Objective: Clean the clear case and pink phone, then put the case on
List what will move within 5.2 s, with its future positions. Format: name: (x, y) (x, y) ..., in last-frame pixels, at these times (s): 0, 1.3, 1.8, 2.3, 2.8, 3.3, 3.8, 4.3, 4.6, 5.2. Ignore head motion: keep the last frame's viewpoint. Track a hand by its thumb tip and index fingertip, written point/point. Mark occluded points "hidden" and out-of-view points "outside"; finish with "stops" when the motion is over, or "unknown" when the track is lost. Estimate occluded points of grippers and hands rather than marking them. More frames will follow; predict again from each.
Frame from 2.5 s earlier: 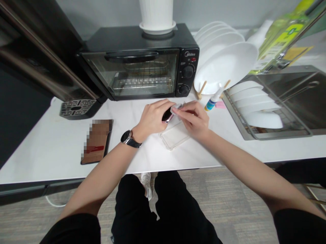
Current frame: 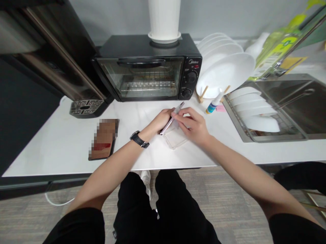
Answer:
small white cleaning wipe: (176, 115) (167, 126) (186, 106) (165, 128) (187, 105) (165, 130) (184, 109) (165, 129) (181, 109) (167, 126)
right hand: (178, 121)/(170, 118) (169, 133)/(162, 133) (188, 111)/(181, 107) (166, 136)/(163, 136) (188, 111)/(182, 106) (167, 137)/(164, 137) (186, 113)/(179, 109) (165, 137)/(164, 138) (182, 119)/(175, 114) (169, 133)/(166, 133)

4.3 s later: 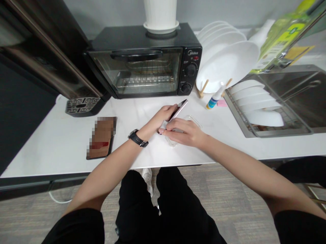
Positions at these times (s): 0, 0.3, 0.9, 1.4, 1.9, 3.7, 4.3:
small white cleaning wipe: (164, 126) (180, 105) (165, 123) (184, 100) (167, 118) (178, 106) (190, 96)
right hand: (164, 134)/(163, 135) (181, 115)/(174, 110) (168, 130)/(164, 130) (184, 108)/(178, 104) (170, 125)/(165, 125) (181, 112)/(173, 109) (194, 98)/(188, 94)

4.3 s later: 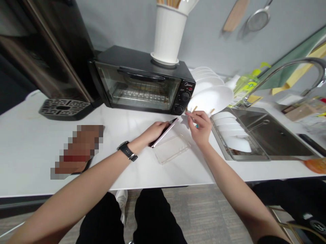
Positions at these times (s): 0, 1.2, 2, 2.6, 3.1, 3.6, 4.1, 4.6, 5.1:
pink smartphone: (165, 132) (167, 117) (169, 125) stops
small white cleaning wipe: (184, 119) (175, 125) (182, 127) (177, 130) (176, 131) (179, 129) (174, 134) (179, 128) (177, 132)
left hand: (171, 123)/(169, 132) (174, 121)/(178, 113) (168, 126)/(178, 118) (162, 126)/(175, 118) stops
right hand: (187, 120)/(182, 117) (179, 122)/(179, 115) (185, 123)/(185, 116) (180, 129)/(176, 124) (179, 128)/(176, 123) (181, 126)/(177, 122) (178, 131)/(173, 128) (182, 126)/(178, 122) (179, 128)/(176, 124)

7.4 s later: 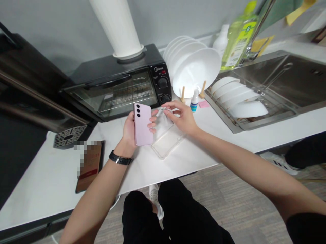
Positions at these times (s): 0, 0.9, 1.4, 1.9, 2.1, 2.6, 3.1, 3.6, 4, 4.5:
pink smartphone: (144, 124) (162, 130) (162, 131) (162, 130) (164, 132) (161, 130) stops
small white cleaning wipe: (162, 115) (164, 115) (151, 122) (161, 124) (161, 112) (152, 127) (161, 131) (155, 113) (150, 134) (164, 131)
left hand: (137, 105)/(158, 113) (151, 111)/(159, 105) (147, 112)/(158, 105) (146, 113)/(159, 104) (151, 114)/(163, 106) (146, 112)/(156, 103) (143, 111)/(154, 102) (149, 113)/(161, 104) (146, 112)/(156, 104) (147, 112)/(159, 104)
right hand: (163, 112)/(162, 108) (167, 111)/(162, 109) (153, 130)/(148, 131) (167, 131)/(159, 132) (163, 118)/(158, 118) (154, 132)/(147, 133) (167, 137)/(157, 138) (156, 115)/(150, 115) (153, 141)/(148, 141) (169, 138)/(162, 138)

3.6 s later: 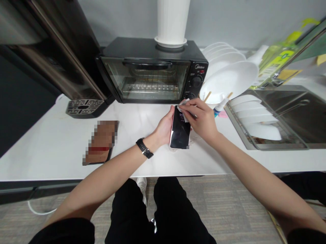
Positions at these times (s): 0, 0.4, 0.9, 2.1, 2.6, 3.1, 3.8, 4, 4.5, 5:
small white cleaning wipe: (183, 108) (173, 127) (187, 128) (177, 137) (187, 111) (174, 127) (189, 119) (184, 108) (171, 120) (180, 136)
left hand: (174, 106)/(187, 101) (173, 105)/(182, 100) (173, 105)/(185, 100) (170, 103)/(181, 97) (176, 108)/(189, 105) (170, 103)/(180, 99) (173, 107)/(184, 102) (174, 107)/(186, 102) (172, 106)/(182, 100) (169, 103)/(180, 98)
right hand: (184, 110)/(178, 109) (175, 134)/(169, 133) (190, 135)/(183, 134) (179, 148)/(173, 146) (189, 114)/(183, 113) (174, 135)/(168, 134) (192, 121)/(186, 120) (186, 111)/(181, 111) (174, 124)/(168, 124) (185, 140)/(179, 140)

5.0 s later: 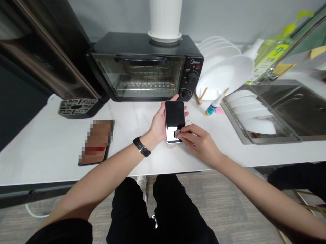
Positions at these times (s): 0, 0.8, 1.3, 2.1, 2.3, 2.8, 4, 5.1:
small white cleaning wipe: (177, 134) (171, 106) (172, 138) (172, 108) (168, 122) (179, 132) (175, 140) (168, 131)
left hand: (165, 101)/(176, 95) (171, 106)/(183, 101) (162, 100)/(174, 94) (170, 105)/(183, 101) (167, 102)/(179, 98) (165, 101)/(177, 96) (167, 101)/(179, 97) (167, 102)/(180, 99)
right hand: (182, 137)/(176, 137) (175, 108)/(168, 109) (176, 142)/(171, 143) (174, 110)/(169, 111) (171, 125)/(165, 125) (183, 136)/(177, 136) (178, 145)/(173, 145) (171, 134)/(166, 136)

